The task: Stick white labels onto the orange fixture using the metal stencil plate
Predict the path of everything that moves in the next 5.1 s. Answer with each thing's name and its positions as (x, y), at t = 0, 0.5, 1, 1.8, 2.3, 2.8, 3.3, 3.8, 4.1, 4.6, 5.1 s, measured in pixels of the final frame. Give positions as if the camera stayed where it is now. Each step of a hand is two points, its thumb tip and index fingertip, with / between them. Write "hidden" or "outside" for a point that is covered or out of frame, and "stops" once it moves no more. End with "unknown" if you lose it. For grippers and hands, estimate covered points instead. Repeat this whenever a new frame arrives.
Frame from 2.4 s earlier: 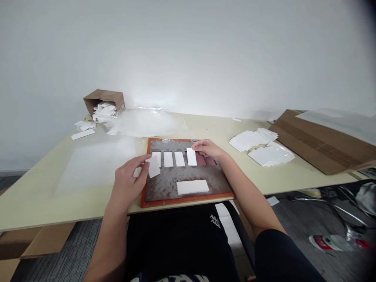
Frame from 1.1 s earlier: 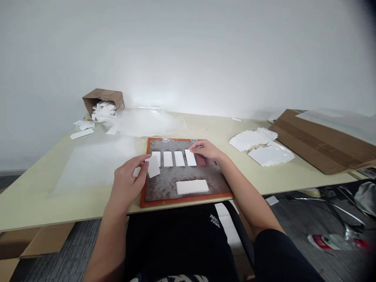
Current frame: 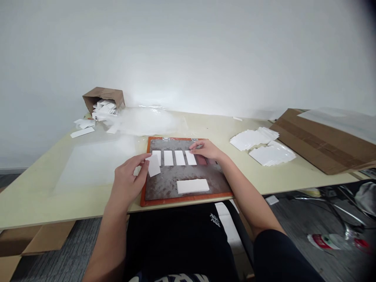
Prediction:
white rectangular label: (153, 165) (153, 166) (155, 167) (203, 153) (202, 155) stops
left hand: (147, 163)/(150, 155) (150, 165)/(152, 157) (152, 170)/(154, 159) (148, 163)/(152, 157) stops
right hand: (190, 153)/(190, 151) (174, 160)/(164, 152) (165, 167)/(160, 164) (204, 147)/(204, 147) (203, 149)/(204, 149) (201, 149)/(204, 149) (201, 149)/(204, 149) (201, 150)/(203, 150) (201, 150)/(203, 150) (200, 152)/(202, 149) (170, 160)/(166, 156)

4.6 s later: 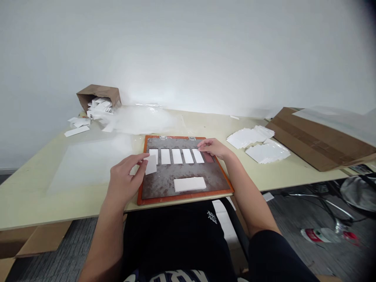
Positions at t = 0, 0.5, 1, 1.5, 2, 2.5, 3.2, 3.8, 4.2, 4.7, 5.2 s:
white rectangular label: (150, 164) (150, 164) (182, 148) (210, 153) (208, 153) stops
left hand: (144, 163)/(148, 156) (145, 162)/(145, 152) stops
right hand: (197, 151)/(199, 148) (167, 158)/(163, 155) (187, 141)/(185, 142) (210, 145)/(210, 146) (208, 146)/(208, 148) (207, 146)/(207, 149) (206, 150)/(206, 149) (207, 155)/(206, 151) stops

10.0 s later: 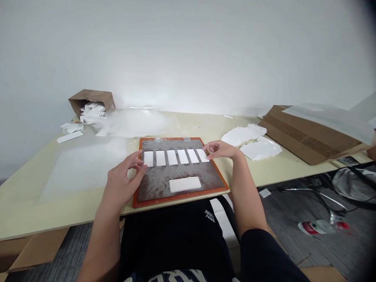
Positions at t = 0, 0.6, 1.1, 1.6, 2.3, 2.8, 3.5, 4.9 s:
left hand: (145, 166)/(142, 153) (145, 165)/(141, 153) (145, 165)/(142, 153) (145, 166)/(141, 152) (145, 166)/(142, 153) (145, 166)/(142, 152) (145, 166)/(142, 153) (157, 186)/(157, 172)
right hand: (208, 159)/(204, 152) (207, 161)/(204, 154) (205, 156)/(204, 153) (204, 156)/(204, 155) (198, 158)/(195, 150) (194, 161)/(192, 152) (192, 169)/(187, 159) (187, 177)/(181, 174)

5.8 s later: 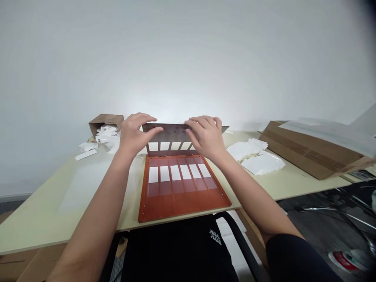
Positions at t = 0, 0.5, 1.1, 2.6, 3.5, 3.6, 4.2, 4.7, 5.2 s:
gray metal stencil plate: (182, 137) (180, 133) (179, 132) (173, 137) stops
left hand: (163, 128)/(157, 123) (170, 143)/(167, 125) unknown
right hand: (188, 130)/(185, 125) (173, 128)/(179, 114) (172, 128)/(178, 112) unknown

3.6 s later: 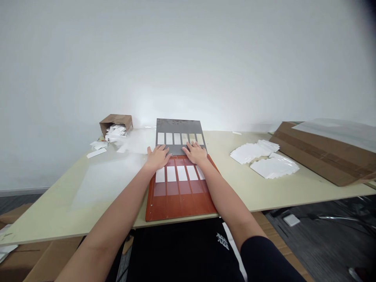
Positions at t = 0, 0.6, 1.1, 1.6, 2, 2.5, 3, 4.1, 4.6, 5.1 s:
left hand: (170, 153)/(170, 150) (167, 152)/(170, 150) (167, 152)/(171, 150) (159, 153)/(158, 144) (149, 184)/(151, 180) (153, 191)/(155, 187) (157, 186)/(155, 177) (155, 179)/(155, 176) (158, 187)/(160, 179) (175, 195)/(169, 182)
right hand: (183, 147)/(187, 143) (183, 148)/(187, 143) (183, 148)/(187, 143) (183, 146)/(188, 142) (171, 155)/(170, 154) (159, 178)/(163, 179) (158, 175)/(166, 181) (161, 177)/(165, 181) (162, 176)/(165, 179) (163, 175)/(165, 175)

